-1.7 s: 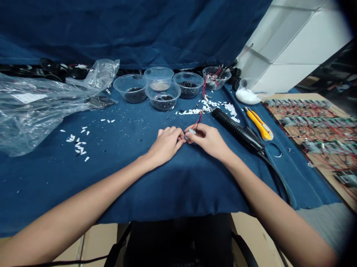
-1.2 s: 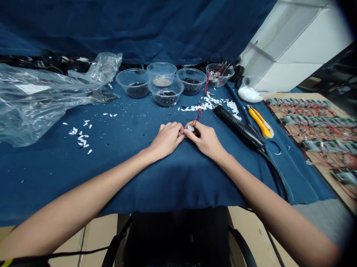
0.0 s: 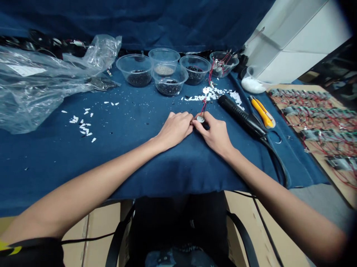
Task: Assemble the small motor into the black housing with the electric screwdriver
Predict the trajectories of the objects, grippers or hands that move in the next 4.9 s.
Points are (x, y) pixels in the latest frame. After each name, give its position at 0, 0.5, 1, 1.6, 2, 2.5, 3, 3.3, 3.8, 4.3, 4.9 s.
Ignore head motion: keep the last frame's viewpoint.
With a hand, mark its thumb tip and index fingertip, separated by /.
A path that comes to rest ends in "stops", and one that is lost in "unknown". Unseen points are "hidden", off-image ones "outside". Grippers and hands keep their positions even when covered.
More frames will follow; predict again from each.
small grey motor with red and black wires: (200, 120) (199, 120) (198, 120) (196, 119) (199, 116) (195, 114) (191, 131) (190, 130) (195, 129) (199, 121) (194, 122)
left hand: (193, 126)/(190, 125) (191, 126)/(189, 126) (192, 125)/(189, 126) (190, 126)/(188, 128) (213, 116)/(210, 113) (201, 116)/(198, 122) (192, 130)/(200, 128) (193, 127)/(199, 125) (193, 139)/(194, 128) (199, 136)/(196, 128) (191, 128)/(192, 132)
right hand: (194, 122)/(195, 121) (192, 122)/(193, 120) (192, 122)/(194, 121) (192, 123)/(194, 123) (195, 123)/(191, 116) (210, 120)/(205, 121) (207, 112)/(200, 112) (204, 122)/(199, 117) (205, 125)/(203, 123) (211, 119)/(207, 119) (199, 126)/(194, 119)

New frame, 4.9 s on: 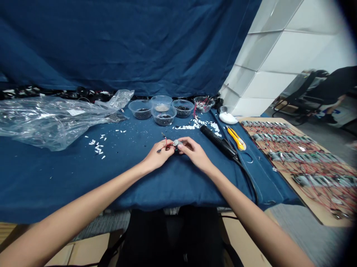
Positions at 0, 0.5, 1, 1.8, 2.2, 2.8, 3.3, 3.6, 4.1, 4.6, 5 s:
small grey motor with red and black wires: (176, 144) (179, 147) (175, 147) (171, 139) (175, 137) (179, 136) (179, 138) (176, 163) (167, 219) (165, 234) (167, 224)
left hand: (175, 148)/(176, 151) (172, 138)/(171, 134) (173, 143)/(173, 139) (174, 137)/(173, 136) (176, 133)/(179, 126) (180, 133)/(185, 131) (179, 135)/(184, 131) (171, 152)/(178, 140) (156, 183)/(172, 195) (161, 200)/(177, 209) (165, 206)/(170, 230)
right hand: (178, 146)/(177, 142) (175, 148)/(177, 147) (175, 144)/(172, 144) (175, 129)/(176, 138) (174, 131)/(174, 139) (175, 135)/(174, 139) (174, 136)/(173, 140) (174, 149)/(170, 147) (161, 200)/(157, 202) (169, 224)/(160, 223) (175, 230)/(162, 225)

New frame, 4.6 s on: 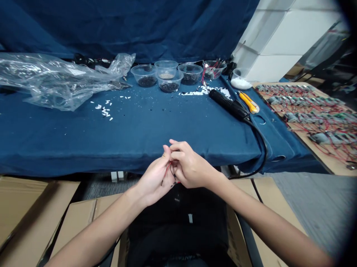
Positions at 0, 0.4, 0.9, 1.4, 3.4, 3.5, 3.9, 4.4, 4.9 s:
small grey motor with red and black wires: (173, 171) (175, 165) (178, 159) (182, 166) (162, 167) (164, 167) (171, 165) (174, 165) (174, 164)
left hand: (169, 144)/(184, 153) (174, 149)/(179, 169) (182, 156)/(187, 167) (188, 167)/(190, 171) (170, 167)/(170, 173) (170, 165)/(171, 174) (174, 161)/(177, 176) (178, 159)/(182, 175) (176, 155)/(180, 172)
right hand: (177, 165)/(168, 160) (183, 171)/(171, 163) (202, 135)/(195, 132) (201, 132)/(197, 133) (172, 159)/(171, 165) (174, 159)/(172, 165) (169, 179)/(169, 187) (174, 174)/(166, 168) (168, 172)/(166, 169)

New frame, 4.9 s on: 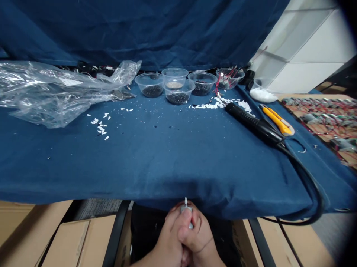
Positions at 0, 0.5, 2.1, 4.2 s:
small grey motor with red and black wires: (186, 213) (185, 211) (189, 210) (197, 110)
left hand: (190, 206)/(194, 225) (197, 203)/(192, 222) (198, 208)/(199, 219) (204, 113)/(202, 113)
right hand: (177, 233)/(173, 212) (187, 247)/(176, 204) (184, 219)/(178, 208) unknown

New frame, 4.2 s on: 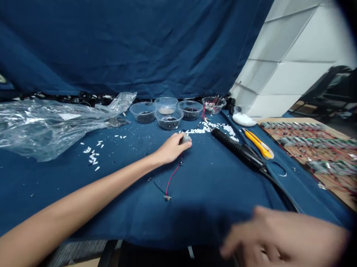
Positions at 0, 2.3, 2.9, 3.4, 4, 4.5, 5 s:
small grey motor with red and black wires: (186, 139) hidden (207, 124) (194, 136) (191, 138) (185, 140) (185, 144)
round black plastic housing: hidden hidden (186, 96) (182, 133) (183, 135) (179, 136) (180, 140)
left hand: (191, 143)/(191, 141) (188, 99)/(185, 98) (181, 91)/(181, 97) (177, 134)/(177, 137) (180, 137)/(180, 140) (184, 142)/(180, 137) (185, 143)/(182, 139)

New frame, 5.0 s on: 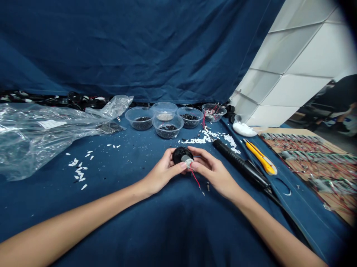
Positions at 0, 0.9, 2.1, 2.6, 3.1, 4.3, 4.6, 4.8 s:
small grey motor with red and black wires: (187, 162) (185, 159) (191, 181) (187, 174) (186, 170) (194, 177) (196, 179) (196, 176)
round black plastic housing: (182, 156) (179, 153) (190, 181) (189, 174) (188, 170) (195, 180) (197, 183) (196, 180)
left hand: (188, 162)/(184, 155) (187, 163)/(182, 151) (209, 213)/(210, 163) (203, 182)/(201, 164) (205, 174)/(196, 156) (211, 189)/(212, 165) (214, 210)/(216, 167) (215, 204)/(217, 166)
right hand: (192, 164)/(187, 149) (191, 164)/(191, 147) (190, 195)/(189, 198) (188, 182)/(176, 184) (187, 179)/(174, 173) (189, 178)/(185, 177) (187, 183)/(183, 178) (187, 182)/(187, 184)

